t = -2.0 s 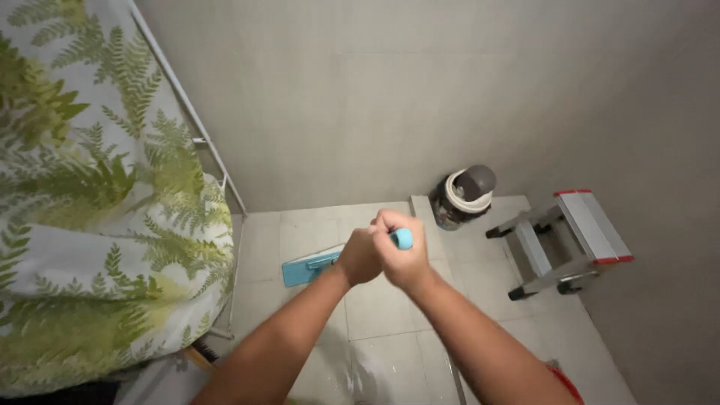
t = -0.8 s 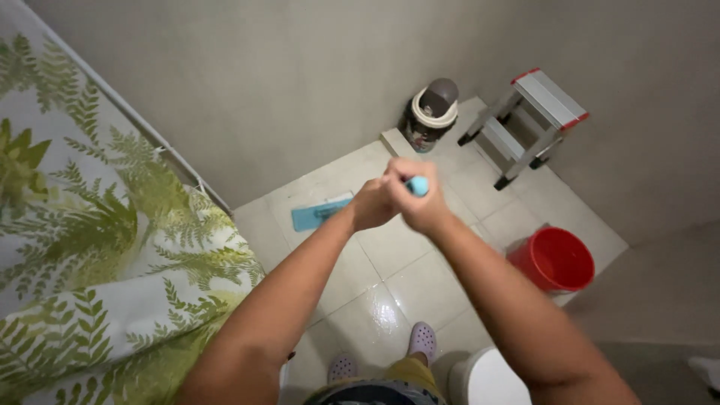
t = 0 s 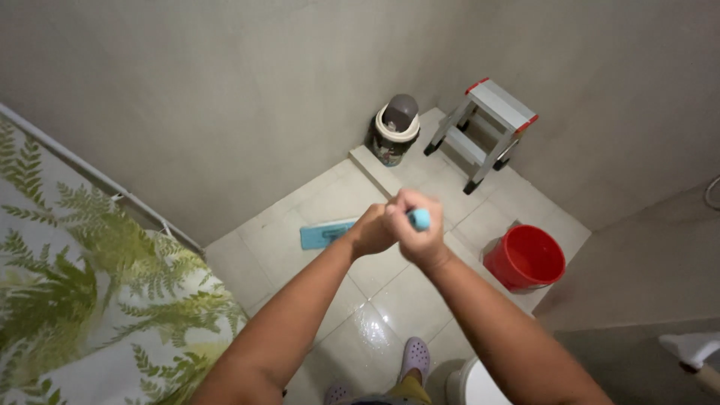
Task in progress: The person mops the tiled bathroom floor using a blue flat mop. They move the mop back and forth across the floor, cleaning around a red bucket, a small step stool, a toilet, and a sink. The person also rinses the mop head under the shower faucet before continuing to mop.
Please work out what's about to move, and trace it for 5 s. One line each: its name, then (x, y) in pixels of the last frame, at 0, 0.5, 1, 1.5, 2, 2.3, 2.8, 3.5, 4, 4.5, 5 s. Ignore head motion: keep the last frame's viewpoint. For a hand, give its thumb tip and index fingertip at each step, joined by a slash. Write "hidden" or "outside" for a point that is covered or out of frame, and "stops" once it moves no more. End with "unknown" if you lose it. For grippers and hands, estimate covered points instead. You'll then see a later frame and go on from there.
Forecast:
blue flat mop: (333, 233) (338, 195) (346, 202) (383, 264) (434, 344) (439, 365) (398, 342) (418, 384) outside (271, 362) (262, 289)
left hand: (403, 224)/(406, 219) (396, 240)/(390, 239) (399, 263)/(392, 267) (468, 282)/(465, 278) (535, 323)/(520, 315) (532, 333)/(534, 305) (453, 324)/(447, 317) (477, 329)/(487, 313) (442, 351)/(452, 333) (339, 338)/(340, 324) (331, 311)/(325, 309)
right hand: (391, 207)/(403, 221) (382, 243)/(393, 247) (388, 289)/(389, 292) (464, 295)/(473, 304) (549, 319)/(567, 344) (551, 347)/(563, 368) (496, 372)/(507, 388) (497, 356)/(520, 374) (447, 392)/(469, 404) (310, 388)/(330, 397) (315, 377)/(325, 382)

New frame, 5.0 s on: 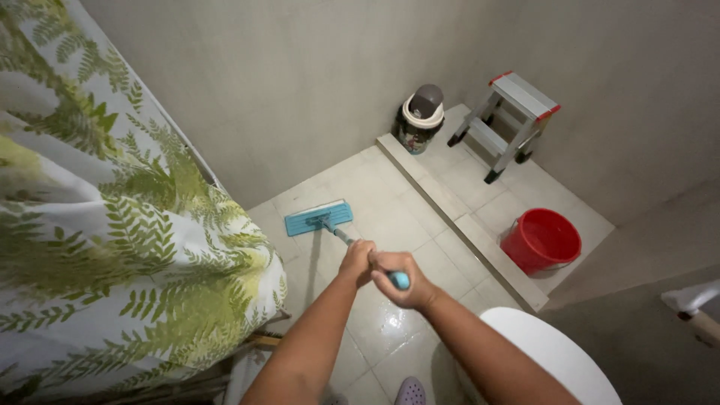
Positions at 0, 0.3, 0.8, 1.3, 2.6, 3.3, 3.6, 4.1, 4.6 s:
blue flat mop: (325, 222) (351, 225) (370, 210) (366, 161) (405, 113) (527, 79) (534, 78) (485, 86) (485, 76)
left hand: (376, 257)/(371, 255) (399, 247)/(393, 248) (410, 230)/(411, 224) (405, 200)/(400, 195) (465, 136)/(459, 139) (588, 111)/(593, 108) (584, 109)/(586, 113) (534, 112)/(526, 116) (508, 116)/(510, 117)
right hand: (375, 272)/(382, 278) (389, 255)/(402, 261) (416, 230)/(426, 230) (406, 192)/(414, 195) (480, 82)/(486, 100) (634, 22)/(638, 49) (598, 35)/(598, 54) (547, 54)/(545, 69) (511, 66)/(513, 75)

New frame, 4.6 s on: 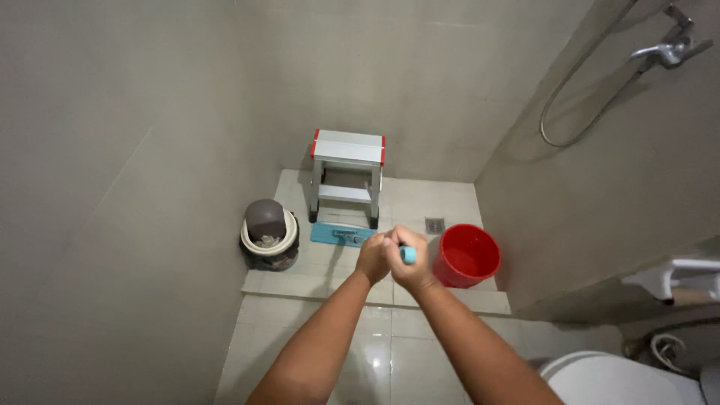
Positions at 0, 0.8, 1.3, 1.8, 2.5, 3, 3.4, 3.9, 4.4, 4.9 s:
blue flat mop: (348, 236) (356, 236) (355, 234) (346, 221) (360, 238) (380, 255) (400, 247) (405, 262) (438, 220) (466, 192)
left hand: (395, 245)/(396, 243) (397, 262)/(393, 261) (405, 267)/(399, 267) (383, 257)/(379, 253) (423, 255)/(424, 253) (433, 275)/(435, 274) (443, 272)/(441, 266) (465, 262)/(464, 254) (475, 257)/(474, 254) (506, 218)/(505, 222)
right hand: (388, 240)/(397, 249) (378, 254)/(386, 264) (380, 260)/(390, 268) (355, 256)/(368, 259) (407, 244)/(421, 251) (394, 279)/(406, 284) (404, 268)/(415, 276) (448, 245)/(459, 258) (454, 247)/(464, 254) (520, 212)/(532, 219)

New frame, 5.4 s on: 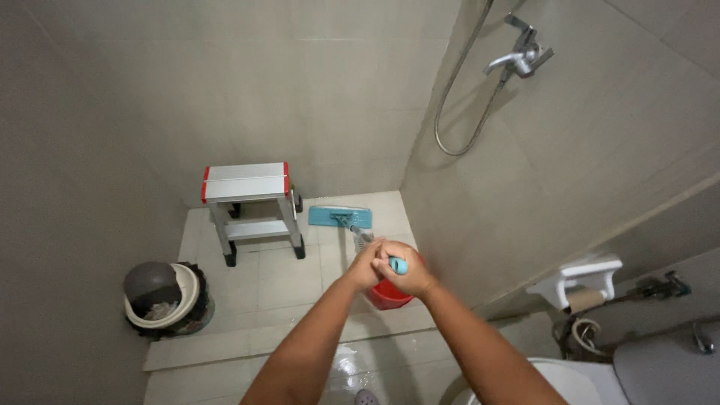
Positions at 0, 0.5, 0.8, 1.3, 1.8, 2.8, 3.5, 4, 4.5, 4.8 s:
blue flat mop: (345, 222) (322, 222) (315, 203) (318, 200) (353, 204) (350, 216) (278, 263) (361, 209) (305, 234) (297, 241)
left hand: (388, 267)/(384, 238) (375, 277)/(375, 269) (354, 271)/(359, 257) (356, 264)/(364, 250) (412, 250)/(416, 243) (392, 247)/(396, 245) (365, 226)/(358, 224) (365, 235)/(361, 235) (357, 247)/(360, 240) (357, 246)/(361, 239)
right hand: (374, 263)/(387, 263) (342, 283)/(358, 282) (319, 271)/(328, 270) (316, 258)/(326, 260) (373, 240)/(388, 244) (362, 235)/(375, 241) (300, 205)/(312, 216) (316, 201)/(326, 219) (314, 233)/(327, 240) (312, 222)/(323, 230)

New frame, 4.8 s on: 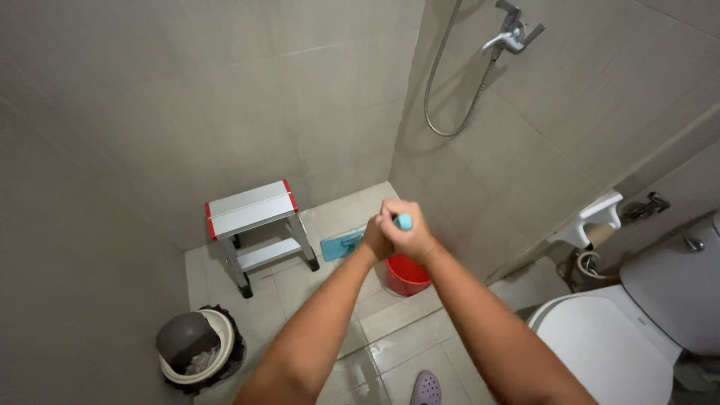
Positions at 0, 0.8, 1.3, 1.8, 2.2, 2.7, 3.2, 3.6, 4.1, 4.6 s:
blue flat mop: (349, 243) (352, 227) (351, 208) (342, 222) (338, 209) (335, 203) (365, 190) (410, 189) (443, 211) (429, 223)
left hand: (397, 235)/(398, 228) (390, 237)/(392, 237) (386, 259)/(386, 252) (383, 260)/(378, 258) (367, 263)/(367, 257) (351, 248)/(353, 235) (379, 226)/(383, 219) (420, 199)/(422, 202) (462, 190)/(456, 180) (450, 192)/(444, 185)
right hand: (379, 217)/(390, 223) (375, 229)/(386, 231) (362, 262)/(372, 260) (362, 259)/(375, 259) (342, 267)/(354, 263) (333, 262)/(335, 258) (381, 244)/(377, 241) (429, 204)/(435, 204) (461, 171)/(472, 172) (452, 167)/(467, 171)

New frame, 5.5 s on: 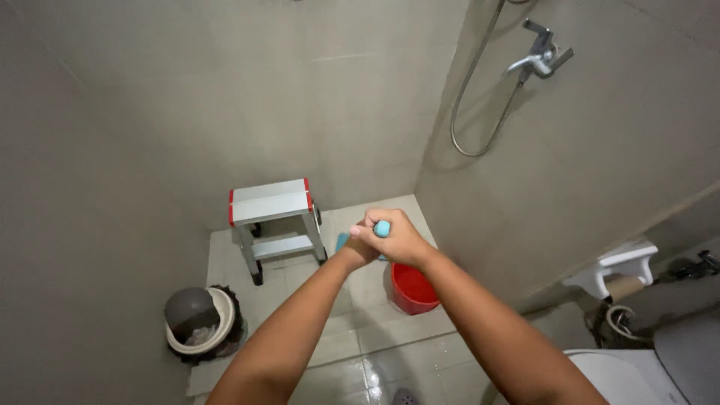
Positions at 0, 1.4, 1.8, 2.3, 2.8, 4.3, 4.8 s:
blue flat mop: (343, 242) (369, 217) (368, 212) (359, 224) (363, 209) (343, 241) (366, 230)
left hand: (389, 242)/(390, 231) (400, 257)/(403, 252) (392, 273)/(390, 268) (379, 278)/(384, 268) (384, 260)/(387, 254) (402, 233)/(406, 223) (415, 226)/(418, 219)
right hand: (355, 231)/(373, 236) (383, 240)/(385, 245) (363, 262)/(376, 266) (346, 274)/(363, 268) (350, 256)/(357, 259) (372, 208)/(390, 212) (397, 204)/(413, 212)

